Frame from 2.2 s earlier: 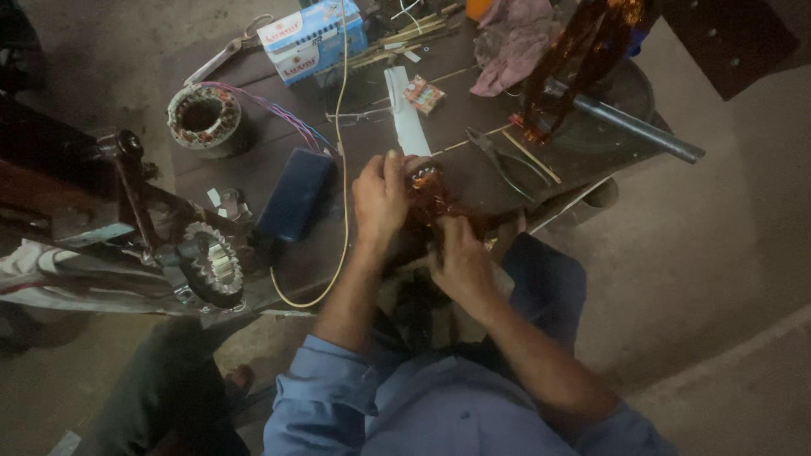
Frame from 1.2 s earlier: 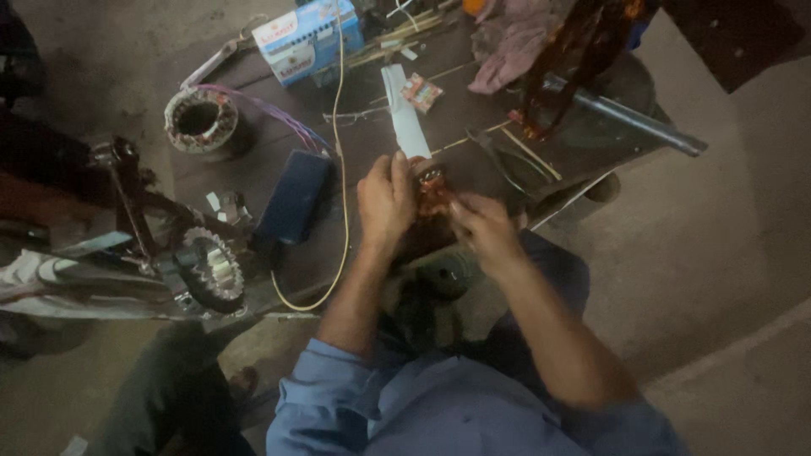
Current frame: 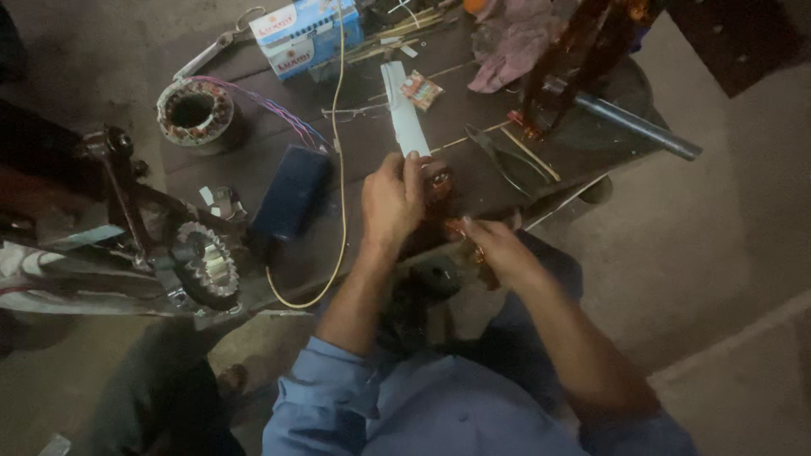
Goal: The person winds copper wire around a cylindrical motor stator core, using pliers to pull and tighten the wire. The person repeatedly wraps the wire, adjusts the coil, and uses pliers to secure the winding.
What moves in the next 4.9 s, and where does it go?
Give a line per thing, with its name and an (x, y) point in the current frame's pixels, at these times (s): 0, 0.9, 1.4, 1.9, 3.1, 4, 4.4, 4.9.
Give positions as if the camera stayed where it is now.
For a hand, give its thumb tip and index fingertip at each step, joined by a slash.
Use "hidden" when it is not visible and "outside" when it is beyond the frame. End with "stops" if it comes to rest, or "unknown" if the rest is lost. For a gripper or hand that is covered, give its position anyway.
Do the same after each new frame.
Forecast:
loose copper wire coil: (469, 241) (453, 227) (466, 234) (449, 230) (448, 234) (445, 224) (444, 224) (446, 234)
right hand: (463, 217)/(449, 234) (431, 239)/(447, 219) (455, 250)/(473, 231) (435, 243)/(444, 222) (440, 208)/(448, 205) (429, 233)/(436, 218) (436, 230)/(439, 227) (442, 213)/(455, 210)

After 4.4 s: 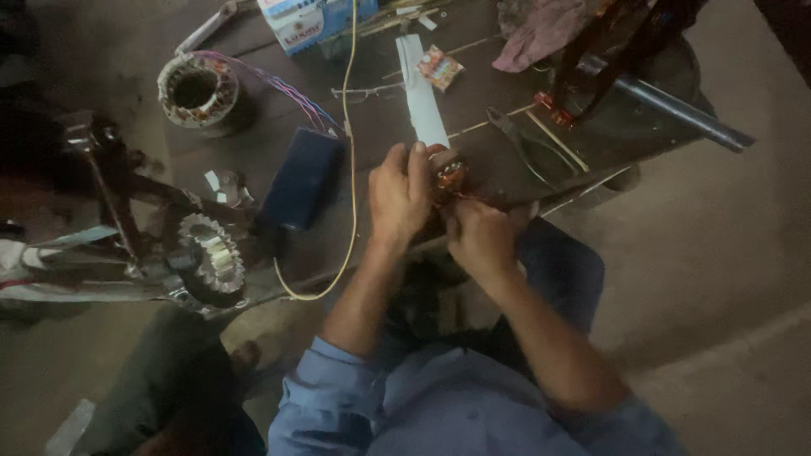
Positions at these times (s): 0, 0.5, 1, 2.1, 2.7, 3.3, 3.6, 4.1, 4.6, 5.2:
round motor stator core with copper windings: (442, 179) (441, 167) (444, 165) (448, 171) (466, 182) (465, 184) (459, 178) (455, 176) (457, 185) (458, 189)
loose copper wire coil: (459, 213) (461, 223) (475, 229) (459, 232) (468, 234) (461, 230) (455, 232) (455, 233) (450, 248) (456, 243)
dark-handled pliers: (526, 143) (526, 143) (521, 141) (466, 227) (470, 242) (461, 234) (452, 229) (461, 246) (472, 243) (474, 248)
left hand: (420, 144)/(417, 167) (417, 127)/(419, 145) (422, 128)/(419, 151) (440, 132)/(430, 151) (462, 150)/(453, 158) (458, 148)/(448, 159) (450, 138)/(441, 151) (443, 138)/(440, 152) (447, 153)/(440, 164) (447, 157)/(440, 167)
right hand: (450, 220)/(454, 216) (458, 203)/(472, 199) (514, 165)/(536, 157) (462, 227)/(455, 221) (483, 253)/(459, 247) (458, 249)/(452, 245) (441, 261)/(452, 240) (462, 259)/(454, 254) (488, 228)/(475, 236) (488, 255)/(474, 248)

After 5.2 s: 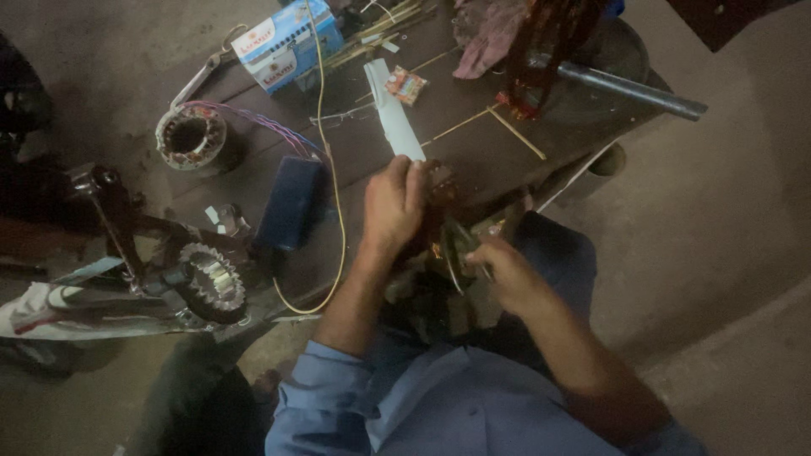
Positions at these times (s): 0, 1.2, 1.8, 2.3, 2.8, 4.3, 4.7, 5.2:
round motor stator core with copper windings: (433, 190) (427, 187) (432, 185) (432, 186) (427, 183) (412, 185) stops
dark-handled pliers: (459, 244) (445, 253) (460, 244) (461, 241) (447, 239) (437, 241) (448, 243) (447, 236)
left hand: (417, 162)/(415, 173) (403, 158)/(408, 177) (413, 155)/(412, 173) (416, 157)/(412, 175) (409, 151)/(412, 165) (383, 159)/(391, 175) (392, 161)/(398, 177) (390, 158)/(395, 184)
right hand: (475, 250)/(462, 245) (451, 299)/(458, 266) (472, 255)/(457, 251) (463, 237)/(430, 236) (439, 261)/(445, 232) (443, 265)/(447, 236) (452, 260)/(435, 244) (450, 264)/(431, 250)

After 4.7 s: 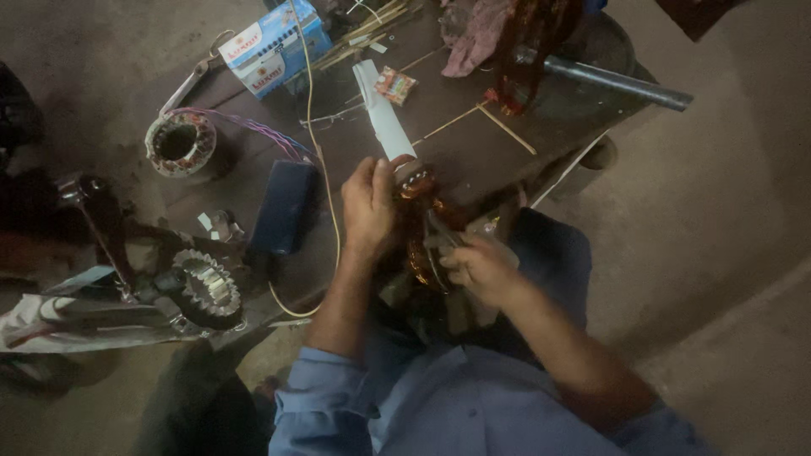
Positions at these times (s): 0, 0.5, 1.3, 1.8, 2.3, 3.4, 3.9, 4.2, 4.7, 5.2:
round motor stator core with copper windings: (409, 184) (410, 183) (412, 184) (412, 183) (409, 183) (406, 173) (398, 177) (384, 180) (388, 175) (374, 188)
loose copper wire coil: (435, 247) (436, 249) (438, 245) (438, 243) (440, 243) (432, 234) (435, 241) (437, 228) (447, 216) (448, 205)
dark-handled pliers: (442, 239) (441, 233) (445, 243) (446, 238) (444, 239) (494, 136) stops
left hand: (383, 159)/(390, 176) (381, 156)/(387, 182) (384, 160)/(389, 174) (382, 160)/(389, 179) (381, 154)/(384, 177) (378, 144)/(386, 153) (356, 142)/(374, 148) (334, 139)/(382, 143) (359, 157)/(370, 148) (338, 172)/(375, 143)
right hand: (447, 256)/(430, 242) (445, 261)/(426, 247) (454, 274)/(449, 267) (442, 258)/(432, 251) (450, 276)/(441, 258) (420, 201)/(424, 193) (431, 226)/(427, 217) (425, 197)/(425, 187) (435, 190)/(434, 181) (411, 174)/(412, 160)

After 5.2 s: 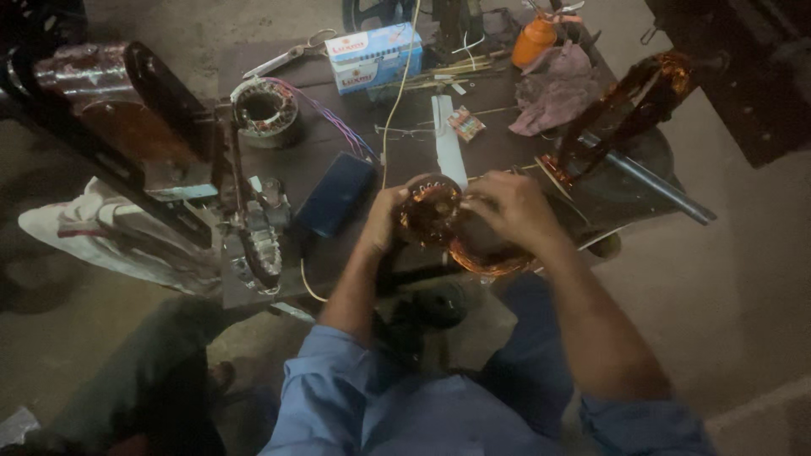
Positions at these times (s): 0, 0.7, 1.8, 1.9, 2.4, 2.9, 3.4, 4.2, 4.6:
round motor stator core with copper windings: (430, 208) (432, 212) (431, 213) (432, 212) (437, 212) (439, 216) (440, 217) (446, 215) (440, 211)
loose copper wire coil: (488, 244) (484, 257) (504, 233) (504, 238) (486, 244) (490, 244) (492, 241) (484, 249) (479, 248)
left hand: (408, 183)/(441, 169) (410, 183)/(441, 178) (411, 186)/(443, 174) (413, 186)/(443, 175) (419, 191)/(454, 179) (423, 189)/(459, 182) (427, 194)/(462, 183) (424, 167)/(455, 179) (442, 216)/(412, 176)
right hand: (463, 206)/(468, 195) (442, 287)/(461, 248) (444, 207)/(456, 192) (440, 207)/(452, 172) (448, 215)/(459, 158) (470, 260)/(467, 246) (475, 240)/(496, 210) (443, 208)/(452, 168) (445, 210)/(452, 168)

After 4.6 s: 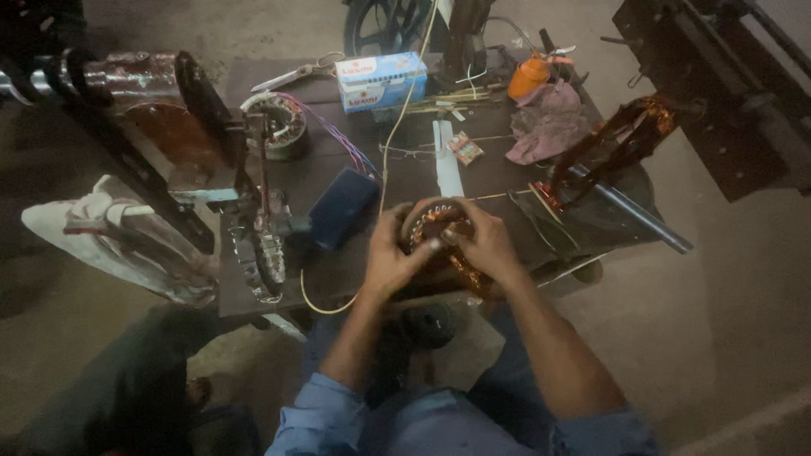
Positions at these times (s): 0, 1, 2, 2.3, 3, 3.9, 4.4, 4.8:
round motor stator core with copper windings: (436, 231) (436, 237) (434, 245) (438, 247) (444, 250) (439, 243) stops
loose copper wire coil: (473, 269) (471, 270) (481, 286) (481, 286) (480, 292) (470, 296) (467, 295) (473, 298)
dark-handled pliers: (541, 219) (541, 219) (568, 246) (489, 286) (483, 279) (485, 286) (482, 284) (482, 273)
left hand: (438, 235)/(410, 195) (424, 256)/(423, 202) (418, 281)/(422, 221) (420, 287)/(428, 226) (434, 293)/(434, 229) (437, 273)/(428, 217) (435, 268)/(421, 213) (436, 273)/(426, 219)
right hand: (440, 230)/(448, 190) (449, 272)/(453, 265) (557, 261)/(545, 253) (503, 313)/(504, 291) (500, 311)/(518, 298) (487, 304)/(490, 305) (485, 305)/(489, 304) (498, 302)/(507, 286)

